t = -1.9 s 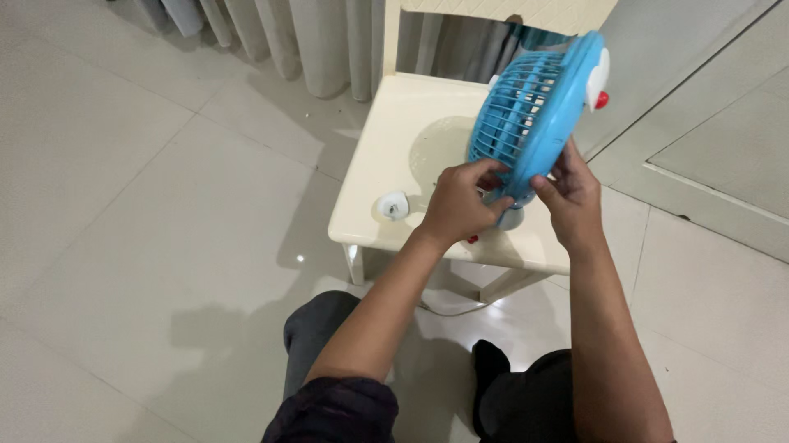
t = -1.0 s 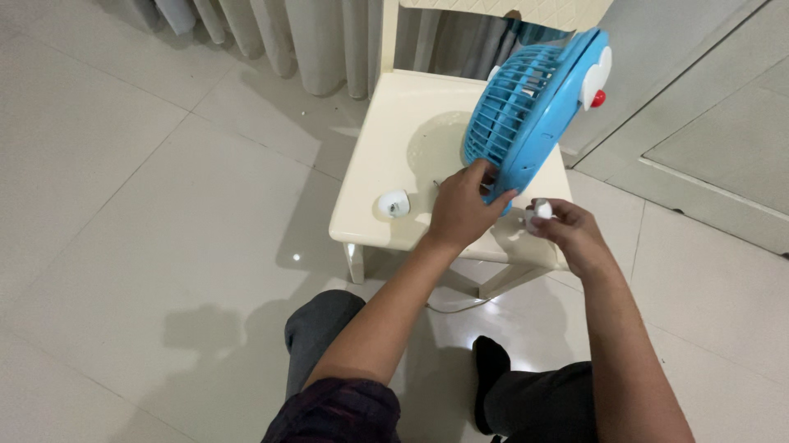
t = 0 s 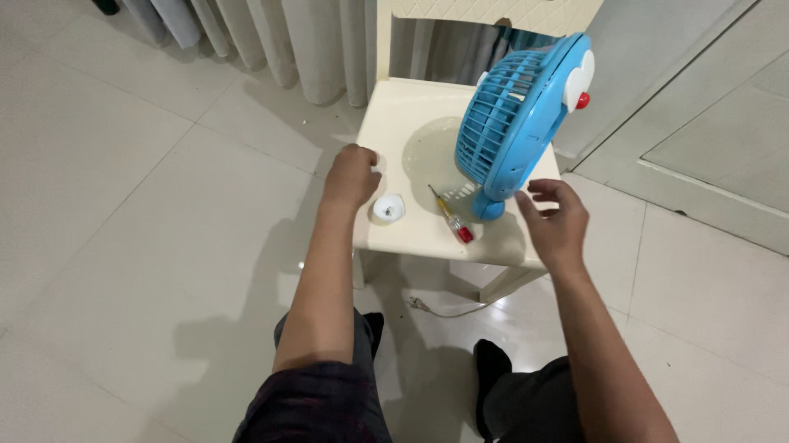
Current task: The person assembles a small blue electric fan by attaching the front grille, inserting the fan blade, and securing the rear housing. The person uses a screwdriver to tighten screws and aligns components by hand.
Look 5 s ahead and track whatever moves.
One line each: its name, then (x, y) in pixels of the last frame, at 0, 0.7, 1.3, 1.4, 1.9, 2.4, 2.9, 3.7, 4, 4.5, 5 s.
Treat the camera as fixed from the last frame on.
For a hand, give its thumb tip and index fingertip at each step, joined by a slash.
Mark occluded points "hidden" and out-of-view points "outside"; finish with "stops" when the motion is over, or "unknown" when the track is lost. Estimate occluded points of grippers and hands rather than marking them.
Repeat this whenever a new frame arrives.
blue fan rear housing with domed cage: (503, 123) (498, 121) (506, 114) (504, 113) (505, 116) (504, 119) (546, 130) (521, 162) (523, 158) (528, 162) (520, 165)
blue front grille ring with spokes: (542, 123) (537, 124) (543, 117) (541, 117) (541, 119) (544, 121) (573, 177) (533, 223) (534, 224) hidden hidden
red-handled screwdriver: (454, 219) (454, 219) (454, 219) (454, 219) (454, 219) (447, 213) (452, 208) (464, 196) (469, 198) (458, 202) (446, 209)
white fan blade: hidden hidden hidden hidden hidden hidden (550, 149) (518, 190) (519, 188) (521, 188) (517, 183)
left hand: (375, 176)/(373, 163) (458, 167)/(451, 157) (506, 165)/(497, 122) (505, 163)/(495, 120) (483, 150)/(493, 118) (460, 251)/(459, 226) (454, 227)/(460, 224) (484, 195)/(475, 198) (490, 199)/(480, 202) (473, 206)/(467, 205) (464, 215)/(459, 210)
right hand: (518, 196)/(531, 186) (483, 190)/(508, 176) (497, 196)/(521, 185) (512, 178)/(513, 160) (554, 155)/(524, 136) (492, 191)/(545, 160) (541, 188)/(563, 175) (523, 220)/(493, 209) (538, 218)/(520, 211) (507, 233)/(512, 214) (507, 233)/(508, 217)

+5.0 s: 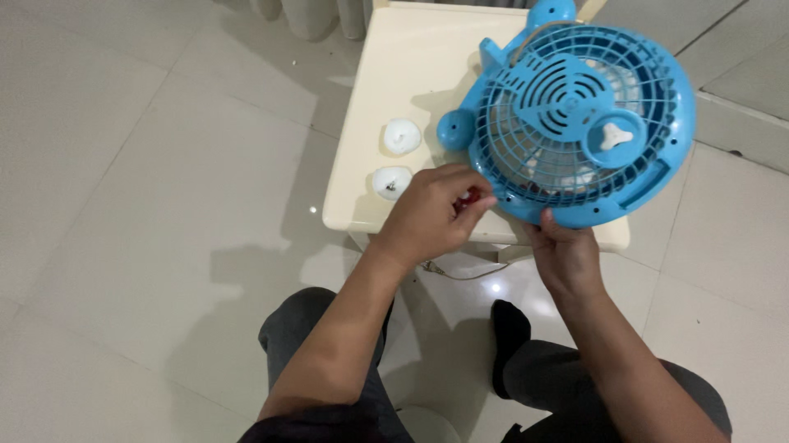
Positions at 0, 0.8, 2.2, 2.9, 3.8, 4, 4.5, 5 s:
red-handled screwdriver: (471, 197) (471, 201) (487, 207) (487, 206) (494, 210) (495, 207) (485, 206) hidden
white fan blade: (565, 141) (565, 131) (580, 124) (590, 122) (589, 126) (584, 134) (587, 122) (582, 139)
left hand: (495, 203)/(488, 194) (488, 208)/(485, 202) (488, 204)/(463, 213) (484, 211)/(471, 198) (495, 212)/(468, 192) (495, 203)/(479, 205) (482, 199)/(455, 203) (514, 200)/(476, 206)

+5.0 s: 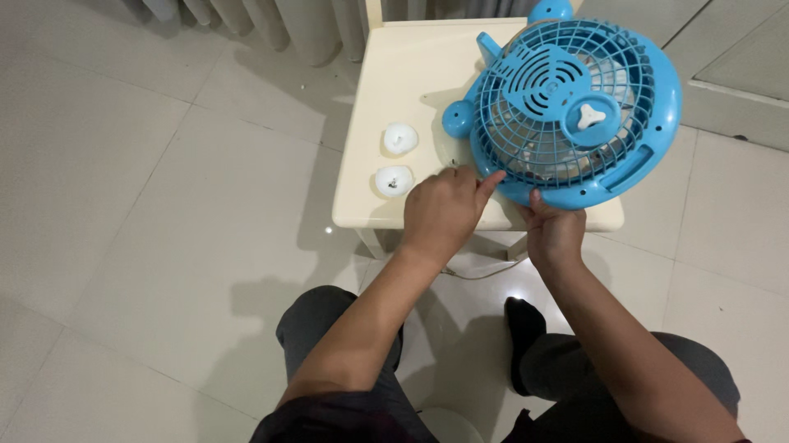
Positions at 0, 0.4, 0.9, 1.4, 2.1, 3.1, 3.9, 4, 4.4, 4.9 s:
blue fan rear housing with domed cage: (563, 103) (566, 104) (568, 106) (567, 111) (566, 110) (570, 109) (535, 55) (514, 47) (524, 48) (521, 54)
blue front grille ring with spokes: hidden hidden hidden hidden hidden hidden (600, 63) (579, 64) (582, 68) (587, 67)
red-handled screwdriver: hidden hidden hidden (524, 168) (517, 144) (448, 148) (495, 152) (494, 152) (498, 155) (487, 150)
white fan blade: (562, 123) (565, 125) (563, 134) (562, 152) (564, 152) (561, 146) hidden hidden hidden hidden
left hand: (500, 176)/(467, 186) (492, 171)/(476, 170) (511, 196)/(506, 157) (542, 158)/(534, 145) (546, 146)/(551, 119) (455, 132)/(458, 137) (531, 166)/(521, 131) (528, 165)/(520, 126) (521, 155)/(524, 130) (505, 156)/(512, 136)
right hand: (535, 190)/(539, 170) (533, 192)/(541, 171) (537, 190)/(540, 172) (539, 189)/(540, 171) (537, 186)/(533, 175) (546, 185)/(552, 168) (539, 151)/(549, 120) (528, 151)/(543, 121) (516, 147)/(537, 115) (528, 140)/(544, 119)

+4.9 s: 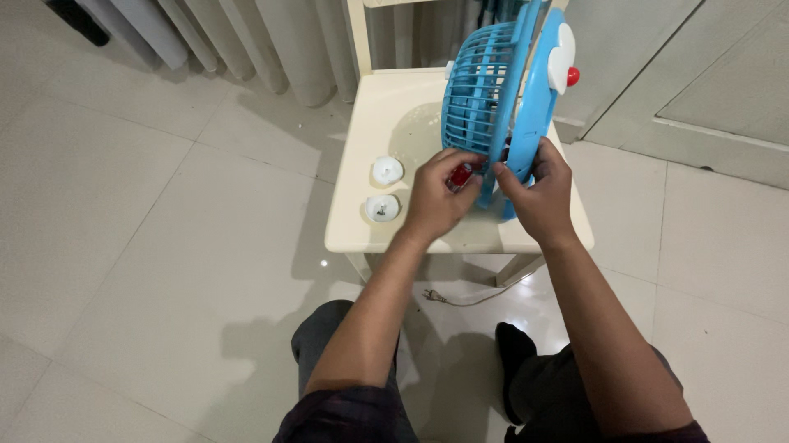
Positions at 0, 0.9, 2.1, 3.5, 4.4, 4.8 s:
blue front grille ring with spokes: (538, 105) (545, 95) (552, 96) (660, 142) (636, 145) (615, 137)
red-handled screwdriver: (461, 175) (411, 129) (371, 191) (473, 168) (412, 159) (394, 84)
white fan blade: hidden hidden hidden (536, 106) (518, 112) (518, 112)
left hand: (477, 179)/(481, 162) (411, 162)/(403, 141) (365, 206)/(364, 198) (502, 152)/(479, 121) (445, 136)/(427, 124) (421, 86)/(406, 85)
right hand: (494, 166)/(507, 148) (501, 161)/(516, 143) (508, 157)/(525, 142) (788, 187)/(745, 166) (746, 180)/(710, 163) (721, 170)/(689, 157)

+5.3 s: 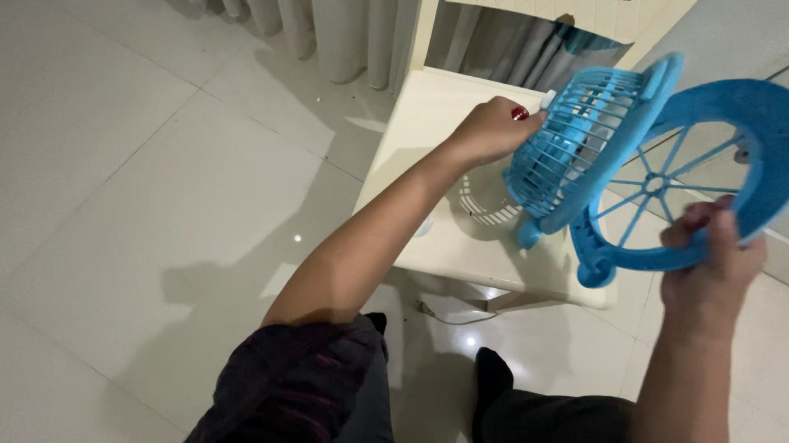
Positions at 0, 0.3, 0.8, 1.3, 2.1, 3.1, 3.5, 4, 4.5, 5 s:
blue fan rear housing with domed cage: (579, 148) (611, 151) (619, 154) (613, 152) (596, 157) (596, 157) (588, 149) (615, 169) (619, 178) (640, 186)
blue front grille ring with spokes: (656, 185) (684, 165) (694, 164) (695, 160) (752, 222) outside (477, 74) (490, 106) (489, 107) (500, 105)
red-handled screwdriver: (518, 113) (544, 120) (489, 143) (496, 138) (410, 193) (344, 66) (387, 48) (424, 75) (433, 77) (558, 191)
white fan blade: (632, 179) (632, 179) (632, 179) (632, 179) (632, 179) (632, 179) (635, 187) (638, 195) (623, 193) (636, 196)
left hand: (546, 115)/(515, 141) (574, 132)/(547, 153) (487, 175)/(478, 152) (484, 159)/(481, 153) (401, 213)/(398, 206) (396, 45)/(400, 57) (421, 53)/(415, 66) (447, 87)/(431, 92) (444, 87)/(430, 88) (608, 184)/(588, 169)
right hand: (712, 223)/(711, 219) (610, 207)/(651, 183) (616, 197)/(656, 196) (616, 196)/(658, 195) outside (602, 226)/(616, 203) (545, 217)/(554, 219) (546, 224)/(557, 226) (563, 238)/(579, 229) (663, 193)/(655, 183)

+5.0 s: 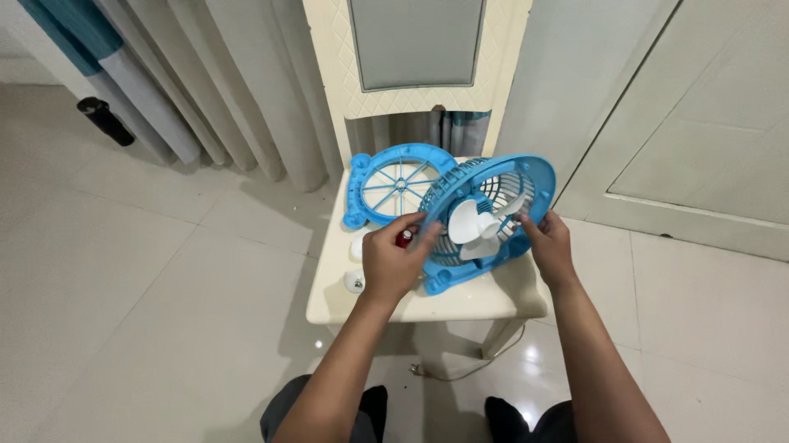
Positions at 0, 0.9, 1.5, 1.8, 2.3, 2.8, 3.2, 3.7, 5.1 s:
blue fan rear housing with domed cage: (487, 218) (468, 224) (471, 224) (474, 220) (478, 220) (477, 230) (468, 224) (469, 214) (467, 218)
red-handled screwdriver: (406, 236) (389, 257) (394, 260) (394, 250) (391, 241) (399, 243) (403, 251) (429, 263) (409, 250)
white fan blade: (487, 225) (472, 235) (477, 240) (478, 240) (480, 243) (478, 252) (468, 237) (484, 232) (473, 244)
left hand: (431, 223)/(424, 217) (405, 245)/(395, 231) (408, 256)/(403, 241) (415, 243)/(405, 231) (411, 235)/(405, 236) (412, 234)/(401, 243) (419, 232)/(403, 248) (438, 244)/(424, 257) (420, 238)/(407, 242)
right hand: (525, 218)/(523, 213) (470, 237)/(480, 244) (466, 252)/(488, 233) (464, 242)/(485, 236) (466, 254)/(485, 235) (467, 264)/(487, 246) (471, 260)/(509, 241) (475, 241)/(485, 214) (465, 232)/(479, 237)

